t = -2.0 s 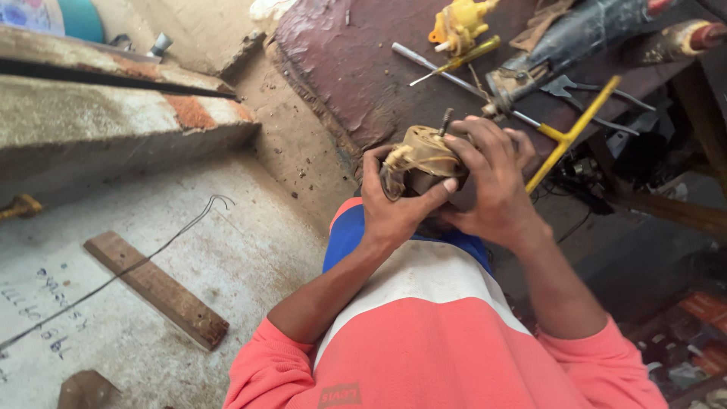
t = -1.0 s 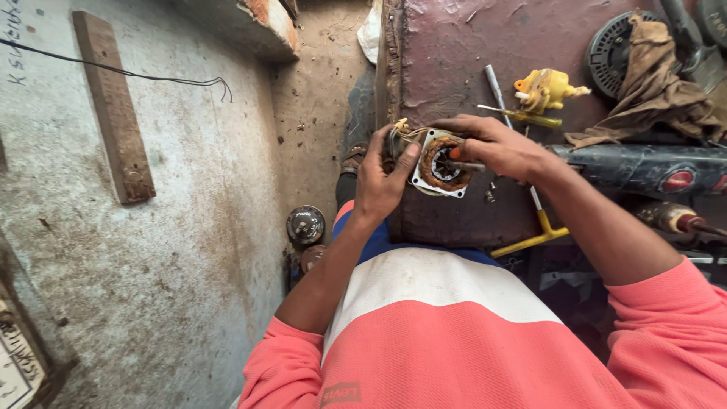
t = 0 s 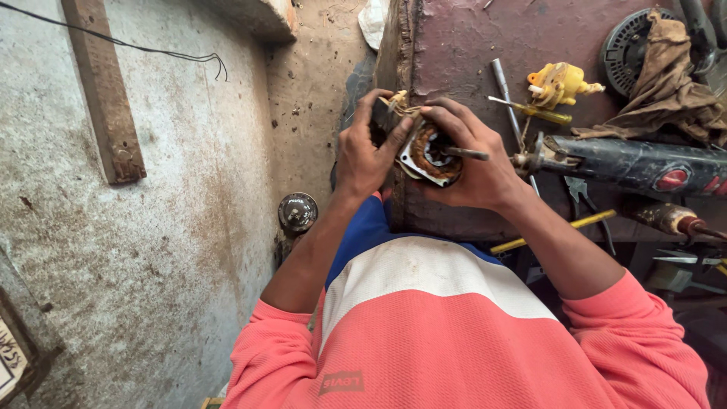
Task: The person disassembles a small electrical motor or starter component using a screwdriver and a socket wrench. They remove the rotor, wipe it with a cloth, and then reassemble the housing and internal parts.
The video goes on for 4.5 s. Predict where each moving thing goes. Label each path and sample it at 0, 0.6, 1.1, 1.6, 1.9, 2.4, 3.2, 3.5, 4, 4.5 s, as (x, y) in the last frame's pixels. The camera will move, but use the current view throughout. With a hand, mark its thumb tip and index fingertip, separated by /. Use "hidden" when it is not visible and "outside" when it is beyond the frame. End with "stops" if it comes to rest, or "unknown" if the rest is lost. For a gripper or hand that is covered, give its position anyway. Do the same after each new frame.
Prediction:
motor stator with copper windings and metal housing: (429, 151) (422, 147) (427, 147) (413, 139) (416, 146) (414, 153) (411, 148) (410, 149) (411, 143) (420, 142)
metal rotor with shaft: (440, 150) (430, 147) (434, 147) (421, 141) (424, 146) (423, 157) (419, 152) (417, 151) (422, 150) (537, 165)
left hand: (408, 120)/(385, 91) (398, 121)/(375, 93) (396, 119)/(375, 94) (393, 123)/(376, 98) (392, 125)/(374, 101) (389, 132)/(373, 109) (387, 132)/(372, 114) (387, 130)/(371, 113) stops
right hand: (417, 183)/(426, 108) (410, 175)/(412, 105) (410, 175)/(419, 102) (403, 170)/(410, 98) (402, 173)/(408, 104) (402, 171)/(406, 106) (405, 177)/(406, 114) (405, 183)/(404, 112) (412, 171)/(420, 125) (572, 187)/(545, 148)

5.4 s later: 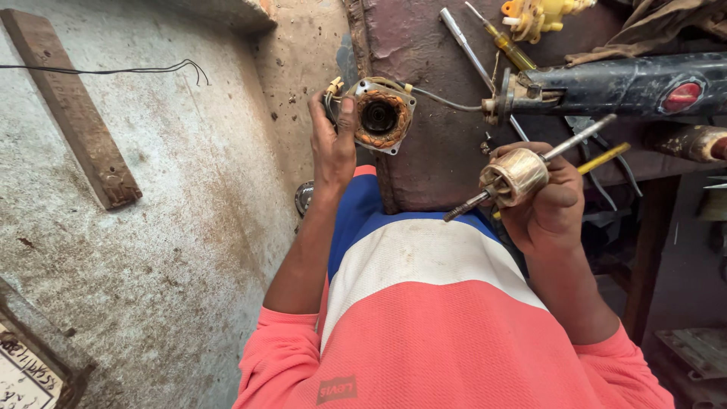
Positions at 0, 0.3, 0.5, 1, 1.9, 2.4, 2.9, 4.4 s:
motor stator with copper windings and metal housing: (379, 116) (380, 114) (377, 116) (427, 80) stops
metal rotor with shaft: (515, 176) (511, 176) (510, 176) (553, 175) (482, 198) (462, 162) (503, 138) (516, 144)
brown cloth rag: (665, 25) (665, 25) (665, 25) (665, 25) (665, 25) (660, 3) (614, 69) (605, 68)
left hand: (348, 105)/(334, 87) (359, 107)/(331, 84) (370, 110)/(331, 83) (429, 73)/(380, 36) (511, 228)/(540, 167) (487, 171)/(474, 146) (538, 144)/(518, 116) (547, 164)/(538, 88)
right hand: (560, 198)/(509, 155) (522, 190)/(513, 152) (531, 197)/(508, 154) (598, 189)/(552, 152) (500, 154)/(460, 167) (580, 71)/(580, 57) (599, 111)/(601, 93) (714, 42)/(710, 41)

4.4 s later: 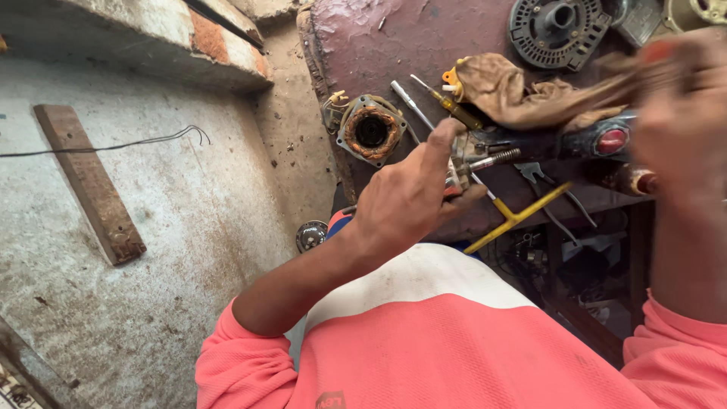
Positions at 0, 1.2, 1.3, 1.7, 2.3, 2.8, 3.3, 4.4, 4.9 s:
metal rotor with shaft: (451, 173) (445, 186) (447, 176) (460, 143) (472, 184) (472, 183) (467, 189) (438, 178) (457, 204)
brown cloth rag: (534, 97) (542, 50) (544, 55) (574, 70) (509, 103) (501, 123) (502, 122) (522, 125) (531, 121)
left hand: (482, 188)/(459, 124) (468, 176)/(466, 183) (468, 169)/(463, 173) (491, 144)/(479, 137) (492, 187)/(466, 165) (477, 181)/(469, 159) (464, 181)/(459, 172) (452, 188)/(443, 150) (472, 174)/(486, 198)
right hand: (613, 68)/(611, 67) (557, 48)/(557, 35) (570, 40)/(573, 32) (599, 86)/(593, 62) (509, 175)/(515, 162) (499, 179)/(500, 169) (491, 190)/(504, 189) (594, 124)/(592, 120) (586, 169)/(604, 153)

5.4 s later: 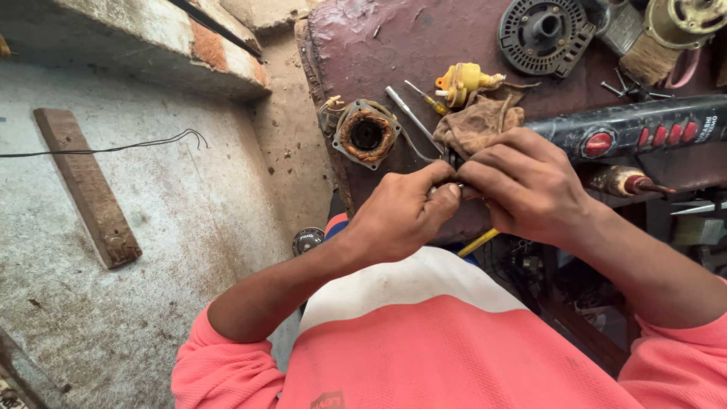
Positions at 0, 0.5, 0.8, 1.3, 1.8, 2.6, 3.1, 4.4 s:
metal rotor with shaft: (437, 199) (418, 212) (428, 238) (447, 261) (418, 271) (346, 265) (348, 252) (401, 253)
brown cloth rag: (483, 127) (598, 95) (584, 87) (584, 87) (584, 87) (584, 87) (584, 87) (474, 139)
left hand: (455, 189)/(457, 189) (432, 193)/(443, 204) (437, 202)/(459, 231) (442, 210)/(474, 251) (392, 226)/(441, 251) (343, 281)/(364, 245) (339, 238)/(362, 235) (405, 247)/(414, 223)
right hand: (477, 186)/(465, 166) (533, 168)/(525, 140) (499, 196)/(507, 152) (483, 222)/(495, 198) (477, 265)/(492, 245) (402, 295)/(396, 289) (686, 47)/(725, 40) (447, 234)/(431, 220)

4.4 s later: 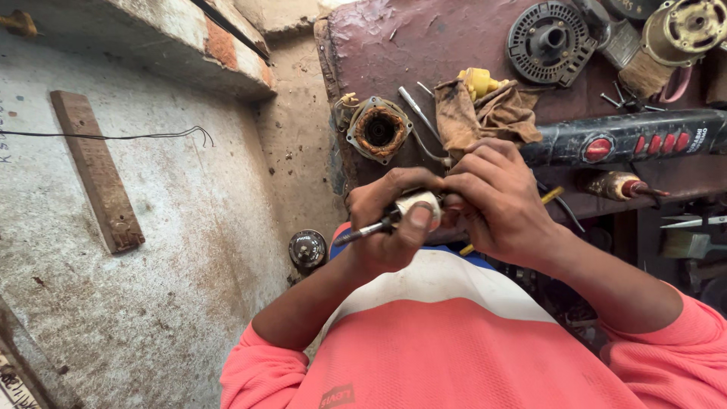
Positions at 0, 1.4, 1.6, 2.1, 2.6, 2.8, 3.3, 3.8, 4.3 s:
metal rotor with shaft: (418, 211) (428, 195) (448, 205) (610, 76) (693, 53) outside (651, 73) (676, 77) (721, 85)
brown cloth rag: (488, 116) (538, 100) (538, 100) (538, 100) (538, 100) (538, 100) (546, 72) (579, 62) (577, 129)
left hand: (423, 203)/(432, 183) (429, 179)/(437, 166) (457, 193)/(446, 157) (344, 180)/(440, 153) (446, 191)/(456, 156) (496, 113)/(535, 97) (533, 31)/(551, 13) outside/(587, 21) (523, 122)/(560, 100)
right hand: (461, 202)/(447, 185) (490, 225)/(498, 168) (450, 225)/(452, 174) (633, 86)/(611, 48) (695, 87)/(687, 63) (717, 110)/outside (633, 99)/(662, 64) (629, 101)/(674, 29) (547, 204)/(577, 167)

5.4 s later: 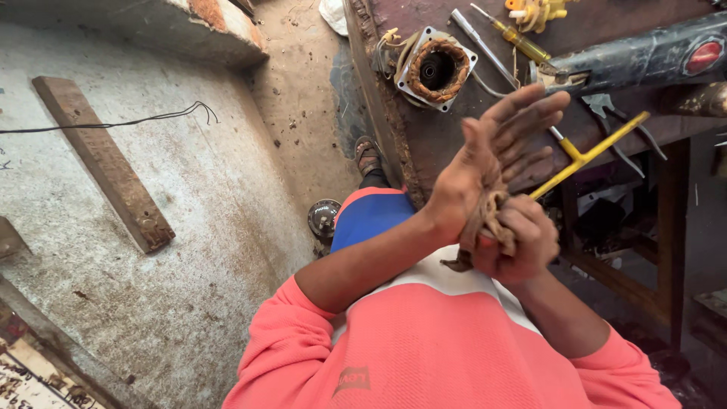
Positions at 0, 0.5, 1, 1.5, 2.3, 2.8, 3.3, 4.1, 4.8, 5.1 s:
motor stator with copper windings and metal housing: (435, 69) (435, 69) (435, 69) (435, 69) (458, 97) (441, 111) (445, 108) (446, 95) (453, 111) (467, 126)
brown cloth rag: (488, 225) (658, 128) (725, 15) outside stops
left hand: (489, 144)/(525, 107) (552, 205)/(583, 139) (531, 230)/(557, 185) (403, 127)/(391, 108) (413, 116)/(403, 59) (411, 113)/(384, 68) (415, 104)/(391, 56) (462, 123)/(432, 55) (460, 143)/(429, 71) (447, 121)/(445, 89)
right hand: (490, 236)/(517, 213) (507, 186)/(537, 145) (569, 103)/(591, 42) (435, 102)/(471, 0) (440, 127)/(459, 83) (441, 127)/(442, 105) (435, 131)/(471, 71) (443, 119)/(470, 63) (430, 142)/(496, 74) (438, 149)/(504, 92)

